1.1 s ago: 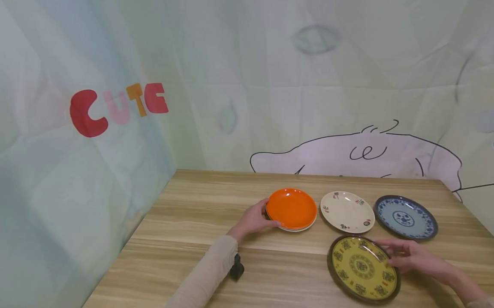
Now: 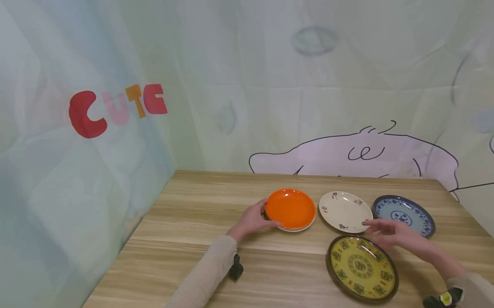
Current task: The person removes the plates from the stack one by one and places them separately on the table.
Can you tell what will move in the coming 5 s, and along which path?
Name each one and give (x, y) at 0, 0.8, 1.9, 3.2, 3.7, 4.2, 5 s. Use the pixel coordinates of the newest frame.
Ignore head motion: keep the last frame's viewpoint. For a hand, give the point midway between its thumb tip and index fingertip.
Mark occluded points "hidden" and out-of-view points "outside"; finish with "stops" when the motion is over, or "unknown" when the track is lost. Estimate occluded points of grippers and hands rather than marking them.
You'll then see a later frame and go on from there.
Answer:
right hand: (357, 228) (315, 215) (302, 212) stops

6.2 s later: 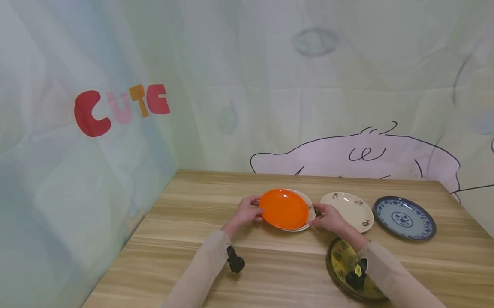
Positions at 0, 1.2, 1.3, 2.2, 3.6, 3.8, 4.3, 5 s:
orange plate: (284, 210) (258, 200) (255, 200) (240, 204) (242, 208) stops
left hand: (254, 203) (229, 199) (227, 199) (212, 202) (215, 208) (216, 209) (215, 208) (221, 201)

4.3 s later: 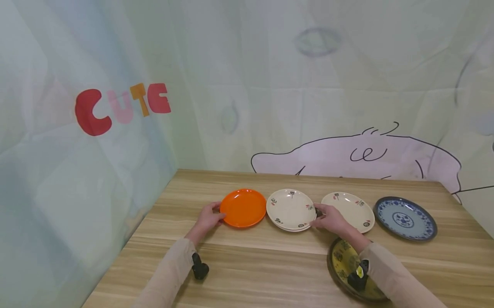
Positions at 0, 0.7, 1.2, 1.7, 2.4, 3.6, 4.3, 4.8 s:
left hand: (216, 208) (222, 200) (247, 201) (257, 205) (260, 205) (262, 203) (262, 201) (258, 199)

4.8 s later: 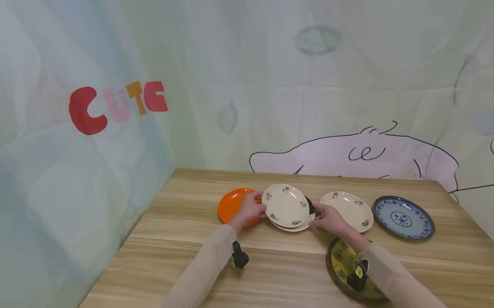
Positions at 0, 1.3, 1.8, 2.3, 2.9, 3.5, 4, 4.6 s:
cream plate with floral rim: (286, 205) (261, 195) (247, 194) (232, 196) (220, 201) (203, 202) (190, 203) (193, 204)
left hand: (257, 199) (232, 192) (217, 192) (201, 197) (190, 204) (173, 208) (161, 210) (165, 212)

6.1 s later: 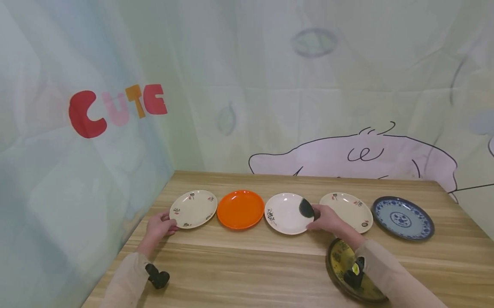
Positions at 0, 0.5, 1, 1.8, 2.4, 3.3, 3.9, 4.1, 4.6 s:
white plate with dark green patch: (289, 214) (289, 214) (289, 213) (286, 216) (268, 227) (237, 253) (230, 261) (229, 260) (230, 257)
right hand: (297, 217) (297, 215) (300, 213) (298, 214) (282, 223) (251, 243) (245, 250) stops

